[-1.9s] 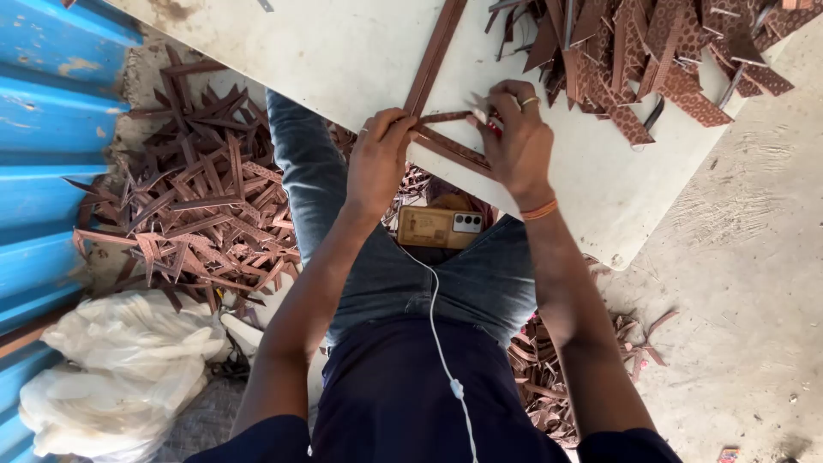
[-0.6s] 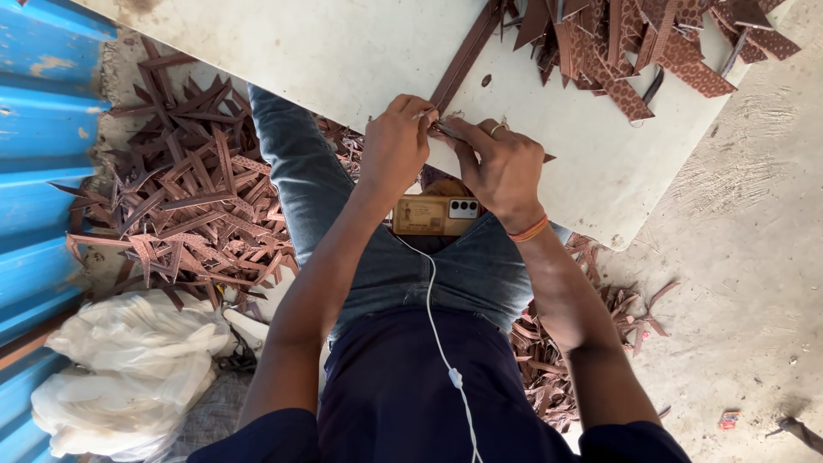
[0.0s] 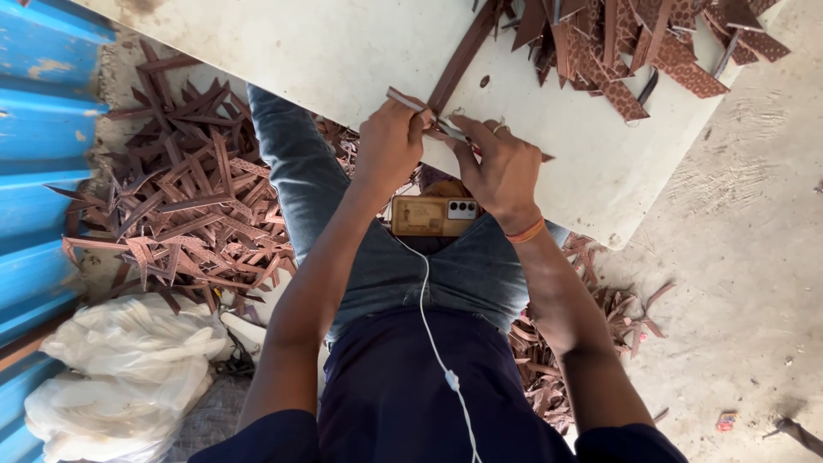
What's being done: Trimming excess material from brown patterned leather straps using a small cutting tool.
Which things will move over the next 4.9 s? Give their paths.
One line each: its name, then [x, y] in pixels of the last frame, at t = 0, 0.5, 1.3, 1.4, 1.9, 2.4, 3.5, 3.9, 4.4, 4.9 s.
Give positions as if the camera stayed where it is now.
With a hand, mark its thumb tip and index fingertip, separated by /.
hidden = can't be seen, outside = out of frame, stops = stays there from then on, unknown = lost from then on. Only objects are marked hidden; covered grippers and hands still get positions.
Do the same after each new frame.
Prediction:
small red-handled thread snips: [453, 131] [447, 127] [465, 144] [466, 143] [457, 135] [446, 128] [458, 133] [459, 133] [455, 135] [449, 134]
left hand: [423, 116]/[422, 120] [428, 119]/[428, 115] [435, 142]/[431, 137] [437, 148]/[431, 140] [428, 139]/[422, 135] [428, 136]/[422, 132] [417, 120]/[416, 129] [416, 127]/[417, 125] [412, 127]/[410, 126] [401, 112]/[406, 123]
right hand: [460, 140]/[458, 117] [449, 130]/[452, 117] [451, 142]/[460, 123] [451, 140]/[463, 123] [453, 133]/[456, 122] [446, 130]/[453, 122] [451, 133]/[462, 123] [447, 128]/[458, 125] [446, 136]/[458, 130] [441, 133]/[454, 132]

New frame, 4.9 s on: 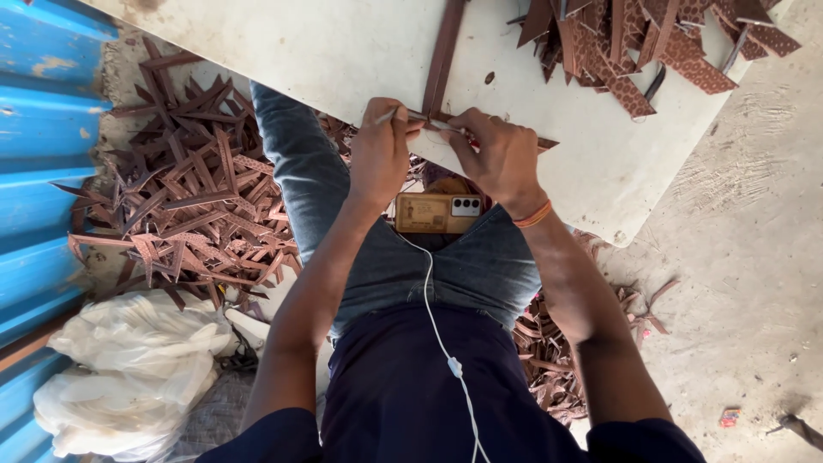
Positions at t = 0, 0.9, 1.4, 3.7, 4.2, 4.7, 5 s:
small red-handled thread snips: [453, 130] [451, 130] [465, 138] [574, 148] [573, 136] stops
left hand: [404, 108]/[409, 119] [408, 129]/[407, 130] [335, 139]/[347, 136] unknown
right hand: [444, 129]/[457, 128] [439, 129]/[451, 123] [443, 148]/[468, 114] [573, 128]/[542, 128] [568, 121]/[538, 124] [572, 123]/[541, 125] [562, 126]/[534, 128]

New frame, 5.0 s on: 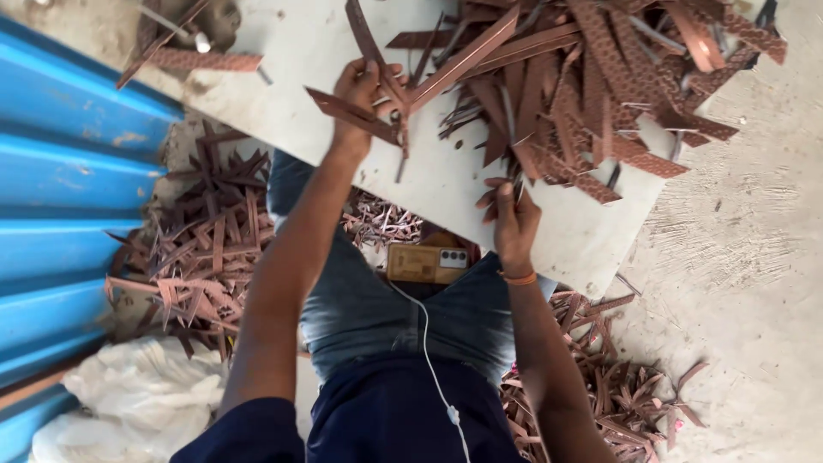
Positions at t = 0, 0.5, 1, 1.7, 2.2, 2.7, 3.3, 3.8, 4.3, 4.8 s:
small red-handled thread snips: [518, 190] hidden hidden [534, 179] [442, 199] [421, 186] [428, 199] [408, 183] stops
brown V-shaped leather strap: [375, 126] [376, 132] [363, 157] [354, 171] [381, 159] [378, 155] [395, 162] stops
brown V-shaped leather strap: [431, 84] [414, 87] [381, 88] [501, 95] stops
left hand: [371, 57]/[381, 60] [310, 113]/[362, 98] [352, 148]/[351, 134] [341, 132]/[348, 122] [376, 170]/[376, 157] [384, 183]/[382, 164] [395, 177]/[395, 173] [394, 190]/[396, 172] [390, 188]/[392, 174] [386, 179]/[389, 174]
right hand: [506, 182]/[487, 184] [453, 175]/[449, 168] [451, 101]/[434, 81] [537, 168]/[530, 154] [438, 194]/[433, 173] [422, 192]/[402, 173] [410, 200]/[422, 173] [410, 188]/[412, 177] [415, 182]/[419, 179] [410, 187]/[411, 175]

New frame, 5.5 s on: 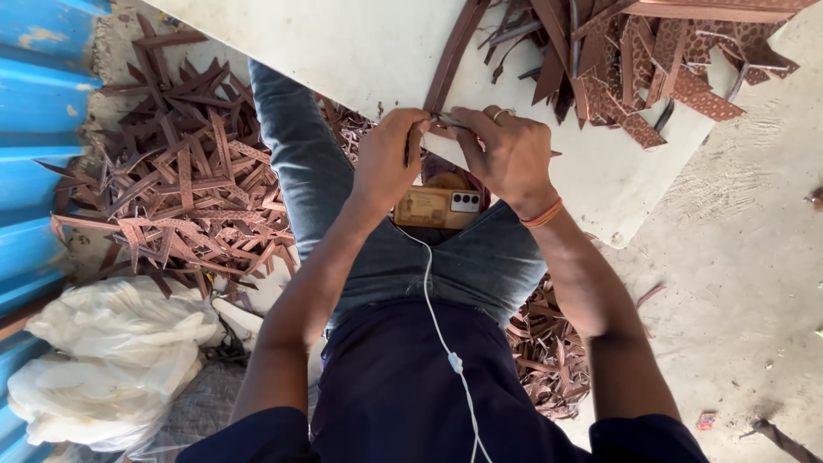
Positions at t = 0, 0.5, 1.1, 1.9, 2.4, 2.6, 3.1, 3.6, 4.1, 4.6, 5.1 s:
small red-handled thread snips: [453, 121] [459, 129] [447, 126] [454, 127] [448, 128] [454, 126] [552, 89] [679, 42] [447, 134] [464, 116] [473, 122]
brown V-shaped leather strap: [435, 104] [443, 108] [437, 106] [434, 111] [437, 112] [436, 112] [364, 118] hidden hidden hidden hidden
brown V-shaped leather strap: [639, 8] [639, 8] [639, 8] [639, 8] [639, 8] [639, 8] [639, 8] [686, 40] [415, 122] [414, 103] [415, 108]
left hand: [422, 127]/[422, 120] [424, 130]/[426, 123] [413, 114]/[418, 118] [401, 135]/[410, 129] [396, 128]/[395, 126] [317, 126]/[338, 127] [362, 146]/[369, 143] [383, 158]/[387, 159] [388, 176]/[391, 172] [424, 126]/[413, 105] [418, 136]/[421, 116]
right hand: [455, 125]/[458, 112] [457, 126]/[459, 120] [458, 130]/[464, 130] [447, 123]/[458, 126] [437, 127]/[449, 126] [439, 135]/[457, 120] [384, 202]/[388, 162] [664, 36]/[694, 8] [446, 137]/[452, 124] [451, 122]/[461, 112] [448, 119]/[458, 122]

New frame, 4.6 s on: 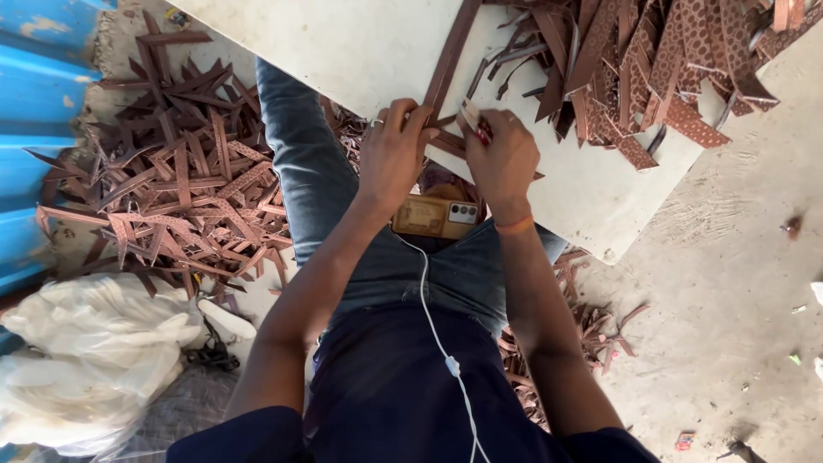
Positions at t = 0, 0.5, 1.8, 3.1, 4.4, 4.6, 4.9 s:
small red-handled thread snips: [476, 123] [484, 130] [456, 138] [456, 135] [470, 148] [461, 142] [458, 141]
brown V-shaped leather strap: [433, 105] [433, 112] [440, 117] [443, 118] stops
left hand: [436, 131]/[427, 110] [430, 140]/[434, 121] [425, 141]/[435, 122] [425, 143]/[433, 127] [429, 138]/[432, 127] [428, 147]/[434, 130] [426, 125]/[432, 129]
right hand: [463, 128]/[473, 120] [461, 125]/[470, 129] [461, 145]/[466, 134] [462, 139]/[463, 130] [469, 147]/[472, 140] [463, 145]/[467, 139] [464, 145]/[465, 142]

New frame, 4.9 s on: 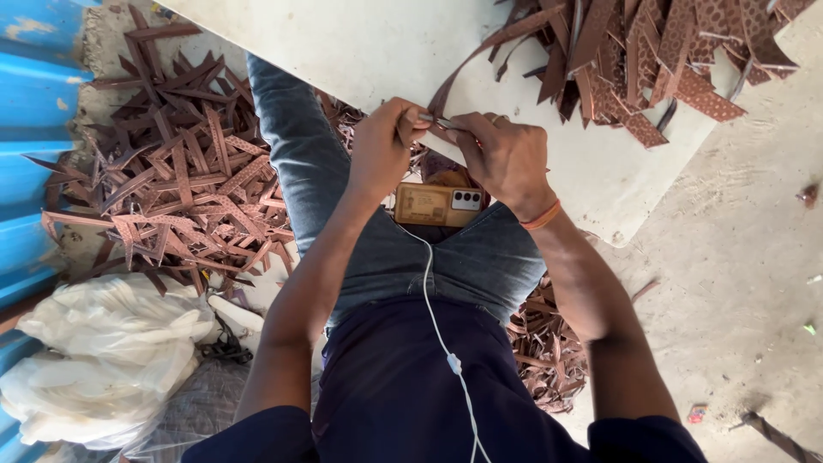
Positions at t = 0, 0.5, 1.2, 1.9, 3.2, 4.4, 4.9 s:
small red-handled thread snips: [450, 125] [451, 122] [445, 126] [443, 124] [458, 130] [673, 164] [659, 151]
left hand: [417, 108]/[423, 113] [419, 129]/[425, 121] [409, 109]/[415, 114] [412, 140]/[413, 120] [386, 126]/[401, 126] [508, 145]/[504, 149] unknown
right hand: [457, 128]/[458, 125] [452, 127]/[459, 119] [447, 130]/[455, 124] [444, 128]/[456, 121] [447, 134]/[463, 125] [673, 156]/[648, 131] [658, 146]/[626, 130]

